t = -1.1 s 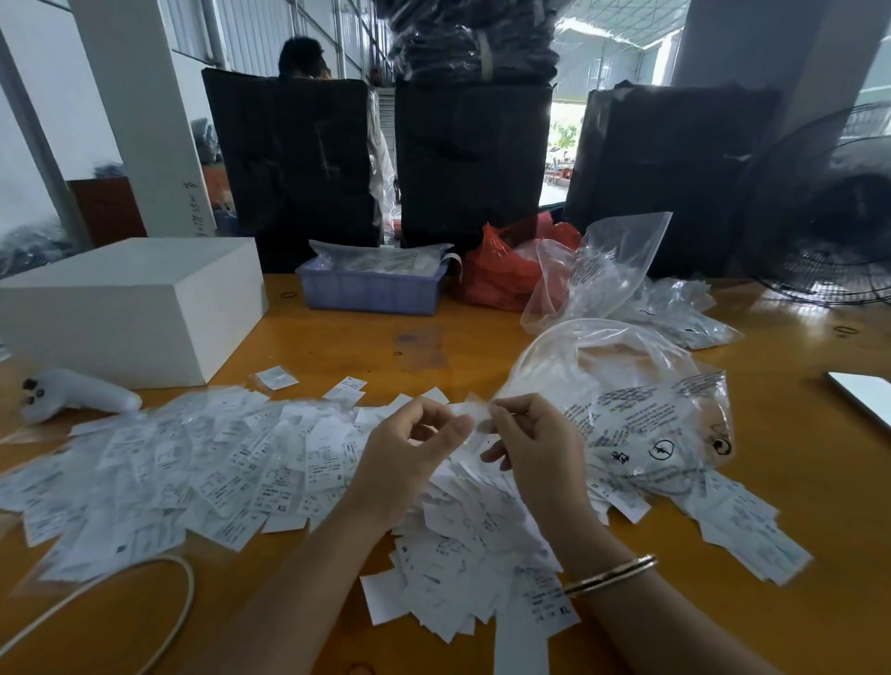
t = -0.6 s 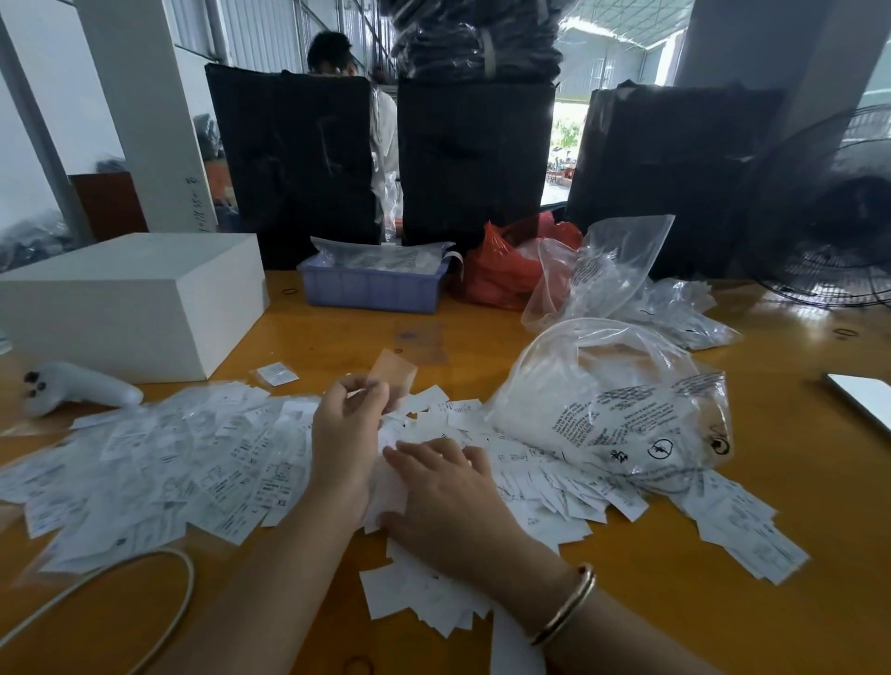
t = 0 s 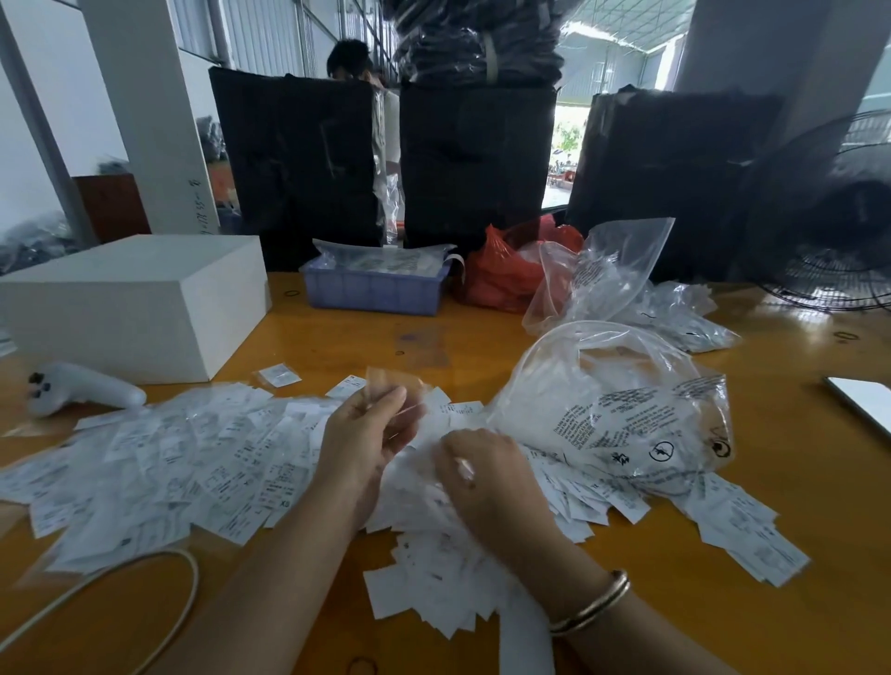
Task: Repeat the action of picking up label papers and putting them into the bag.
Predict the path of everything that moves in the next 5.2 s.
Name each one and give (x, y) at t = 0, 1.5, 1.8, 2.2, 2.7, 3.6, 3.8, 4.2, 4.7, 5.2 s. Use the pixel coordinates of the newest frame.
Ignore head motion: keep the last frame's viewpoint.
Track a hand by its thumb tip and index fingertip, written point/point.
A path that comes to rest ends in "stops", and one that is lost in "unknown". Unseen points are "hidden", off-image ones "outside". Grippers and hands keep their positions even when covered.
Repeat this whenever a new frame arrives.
small clear plastic bag: (394, 394) (434, 421) (436, 422) (446, 425) (454, 430) (459, 442) (462, 442) (457, 442) (464, 447) (473, 448)
white printed label paper: (464, 470) (517, 389) (516, 402) (508, 422) (494, 440) (478, 433) (459, 446) (451, 449) (461, 457) (473, 457)
left hand: (402, 393)/(410, 388) (456, 424)/(446, 398) (451, 420)/(443, 394) (460, 428)/(454, 402) (465, 435)/(464, 411) (478, 445)/(477, 426) (459, 427)/(456, 408) (460, 425)/(458, 408) (448, 410)/(454, 417) (458, 418)/(460, 429)
right hand: (434, 441)/(433, 477) (528, 392)/(534, 352) (518, 401)/(533, 374) (498, 419)/(497, 389) (488, 427)/(482, 416) (478, 449)/(479, 410) (496, 425)/(495, 412) (469, 438)/(467, 437) (462, 443)/(472, 408) (472, 448)/(480, 402)

